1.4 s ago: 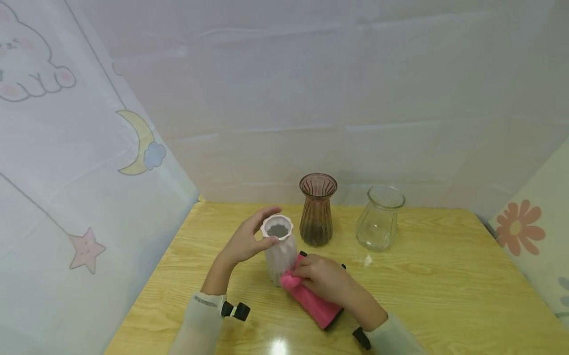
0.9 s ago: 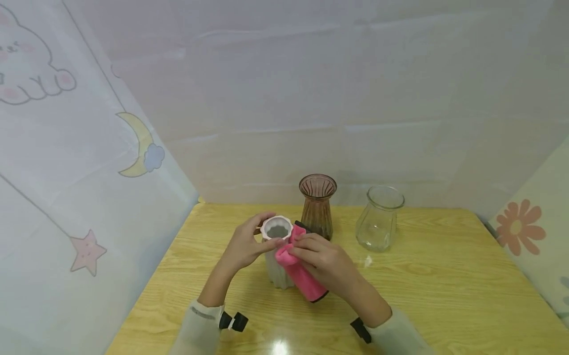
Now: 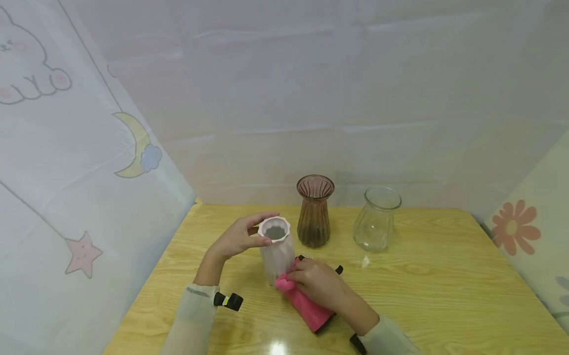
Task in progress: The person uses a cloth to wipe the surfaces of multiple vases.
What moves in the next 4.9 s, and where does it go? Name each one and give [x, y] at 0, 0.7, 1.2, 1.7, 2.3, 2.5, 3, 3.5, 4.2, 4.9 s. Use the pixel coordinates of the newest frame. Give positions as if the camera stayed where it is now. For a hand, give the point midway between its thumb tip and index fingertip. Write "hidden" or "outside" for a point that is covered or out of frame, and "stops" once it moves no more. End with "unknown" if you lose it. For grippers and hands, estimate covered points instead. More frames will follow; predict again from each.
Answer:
pink cloth: [306, 299] [300, 275] [296, 269] [292, 276] [303, 298] [305, 295] [297, 264] [290, 270] [299, 293] [299, 290]
right hand: [294, 284] [300, 257] [295, 251] [293, 259] [296, 278] [302, 273] [300, 246] [292, 260] [294, 278] [294, 275]

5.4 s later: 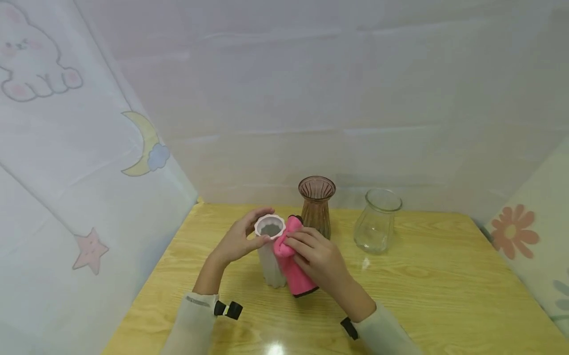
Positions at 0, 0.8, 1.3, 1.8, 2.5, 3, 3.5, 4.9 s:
pink cloth: [294, 259] [287, 266] [301, 294] [293, 263] [300, 286] [292, 259] [292, 264] [293, 270]
right hand: [293, 249] [288, 258] [292, 278] [291, 250] [291, 275] [291, 251] [290, 259] [291, 266]

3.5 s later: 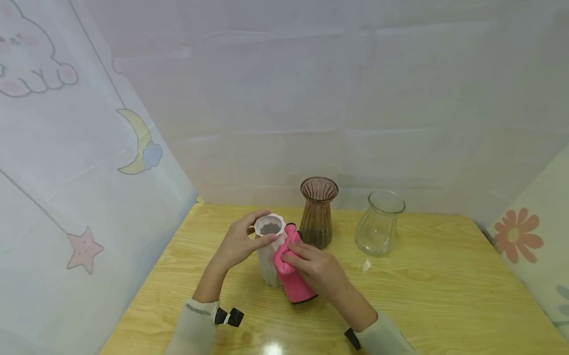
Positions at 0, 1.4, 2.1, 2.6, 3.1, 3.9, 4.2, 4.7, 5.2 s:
pink cloth: [293, 268] [294, 274] [295, 263] [291, 270] [300, 290] [289, 267] [295, 284] [296, 271] [291, 265]
right hand: [292, 262] [292, 269] [294, 257] [291, 263] [292, 280] [288, 259] [289, 276] [293, 260] [288, 253]

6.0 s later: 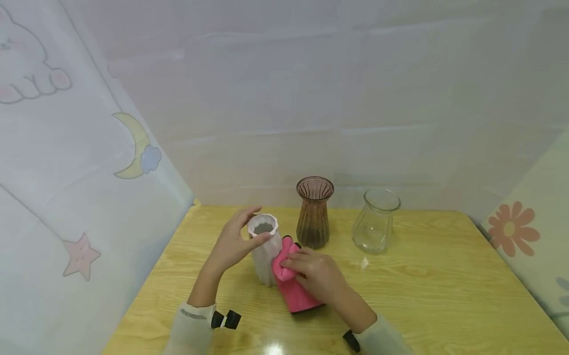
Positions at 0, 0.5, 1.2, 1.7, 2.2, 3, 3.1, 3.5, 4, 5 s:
pink cloth: [294, 280] [289, 262] [291, 283] [291, 264] [285, 262] [292, 275] [290, 269] [283, 263] [288, 283] [284, 264]
right hand: [291, 268] [287, 248] [286, 273] [289, 258] [283, 257] [289, 266] [288, 261] [280, 258] [281, 279] [281, 258]

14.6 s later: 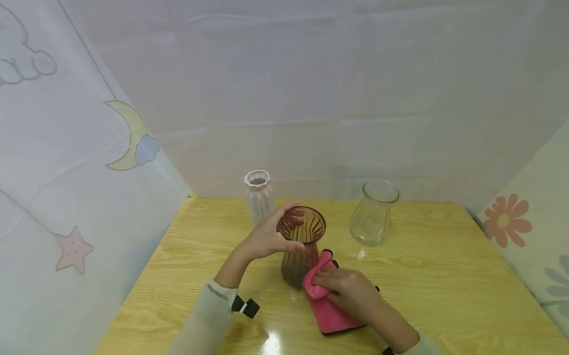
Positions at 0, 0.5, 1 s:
pink cloth: [330, 298] [327, 269] [322, 280]
right hand: [322, 286] [330, 258] [322, 268]

